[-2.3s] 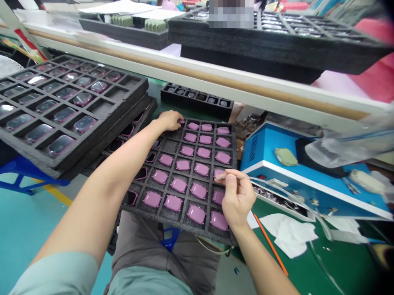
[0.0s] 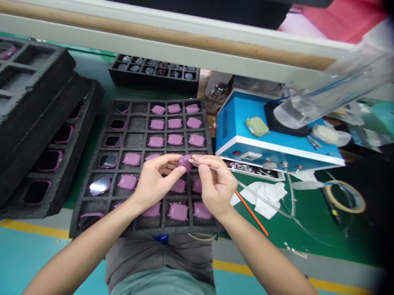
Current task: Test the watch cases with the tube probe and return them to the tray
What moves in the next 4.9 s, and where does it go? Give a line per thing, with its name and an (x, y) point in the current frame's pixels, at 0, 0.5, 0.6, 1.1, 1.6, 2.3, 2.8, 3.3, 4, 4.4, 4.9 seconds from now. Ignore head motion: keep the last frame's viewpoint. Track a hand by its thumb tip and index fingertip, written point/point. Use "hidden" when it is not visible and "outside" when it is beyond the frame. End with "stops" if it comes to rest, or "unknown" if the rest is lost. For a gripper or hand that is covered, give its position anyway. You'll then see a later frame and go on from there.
purple watch case: (185, 163) (184, 161) (185, 161) (184, 161) (183, 160) (183, 161) (185, 166) (161, 155) (133, 142) stops
purple watch case: (91, 220) (91, 220) (91, 220) (91, 220) (91, 220) (91, 220) (91, 220) (91, 220) (105, 196) (182, 161) (182, 161)

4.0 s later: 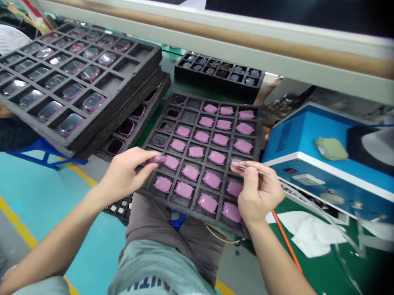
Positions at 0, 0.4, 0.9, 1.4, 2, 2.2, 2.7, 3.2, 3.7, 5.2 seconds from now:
clear tube probe: (274, 179) (281, 178) (278, 176) (276, 176) (277, 175) (275, 175) (276, 177) (275, 177) (277, 179) (279, 185)
purple watch case: (159, 160) (229, 154) (231, 154) (231, 154) (230, 153) (232, 152) (233, 151) (233, 150) (233, 152) (192, 115)
left hand: (162, 164)/(166, 160) (234, 158)/(229, 151) (237, 161)/(232, 151) (236, 160)/(234, 151) (237, 160)/(232, 150) (238, 159)/(232, 150) (242, 157)/(232, 149) (241, 158)/(232, 149) (240, 158)/(232, 150) (185, 113)/(191, 108)
right hand: (250, 168)/(244, 166) (251, 163)/(244, 158) (250, 162)/(245, 157) (250, 162)/(245, 157) (247, 161)/(243, 156) (248, 159)/(244, 154) (248, 159)/(244, 153) (248, 158)/(243, 153) (247, 159)/(243, 154) (249, 164)/(242, 162)

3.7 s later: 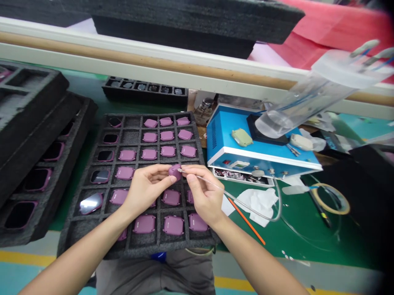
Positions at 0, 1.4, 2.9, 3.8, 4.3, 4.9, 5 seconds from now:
purple watch case: (175, 172) (131, 142) (130, 138) stops
purple watch case: (91, 203) (91, 203) (177, 171) (177, 170) (176, 167) stops
left hand: (181, 178)/(176, 169) (119, 144)/(127, 136) (181, 177)/(179, 169) (180, 177)/(179, 169) (182, 173)/(176, 165) stops

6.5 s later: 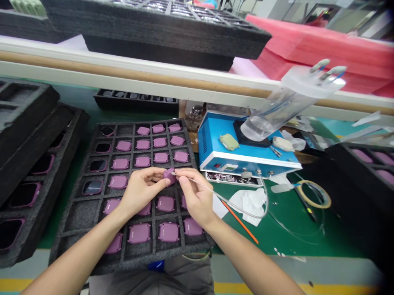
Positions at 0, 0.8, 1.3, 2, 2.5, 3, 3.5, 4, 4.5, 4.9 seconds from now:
purple watch case: (169, 175) (122, 134) stops
purple watch case: (92, 188) (92, 188) (94, 184) (169, 177) stops
left hand: (173, 181)/(170, 173) (115, 140)/(123, 131) (93, 192)/(106, 180) (173, 182)/(169, 170) (172, 182)/(170, 170) (172, 184)/(170, 171) (173, 184)/(170, 171) (173, 181)/(169, 169) stops

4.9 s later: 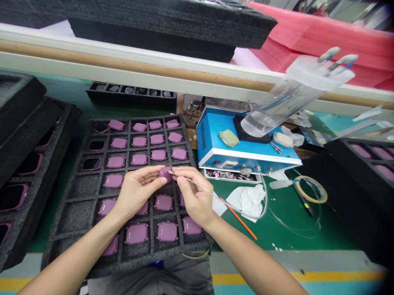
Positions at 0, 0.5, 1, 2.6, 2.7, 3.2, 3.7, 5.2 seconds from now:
purple watch case: (166, 174) (166, 174) (165, 174) (65, 258) stops
purple watch case: (92, 164) (92, 164) (92, 164) hidden (104, 166) (133, 159) (167, 178) (166, 179)
right hand: (180, 179)/(174, 176) (180, 179)/(173, 176) (180, 179)/(173, 175) (176, 188)/(174, 186) (177, 186)/(174, 185) (182, 185)/(175, 183) stops

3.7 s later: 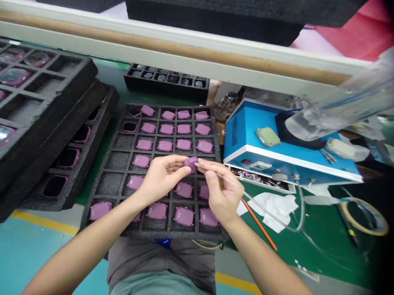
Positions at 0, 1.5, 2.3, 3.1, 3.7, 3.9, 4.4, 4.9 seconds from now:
clear tube probe: (234, 184) (232, 183) (234, 181) (234, 181) (234, 181) (234, 182) (237, 193) (228, 190)
purple watch case: (191, 164) (190, 164) (192, 161) (192, 161) (191, 161) (191, 161) (160, 153) (112, 185)
left hand: (198, 170)/(194, 161) (196, 170)/(196, 162) (198, 167)/(194, 158) (197, 167)/(195, 158) (198, 167)/(194, 158) (197, 167)/(194, 159) (156, 157)/(162, 149) (112, 174)/(126, 170)
right hand: (208, 172)/(202, 168) (206, 172)/(200, 168) (206, 168)/(200, 164) (206, 168)/(200, 165) (206, 167)/(199, 165) (206, 168)/(199, 164) (207, 177)/(203, 175) (202, 179)/(198, 178)

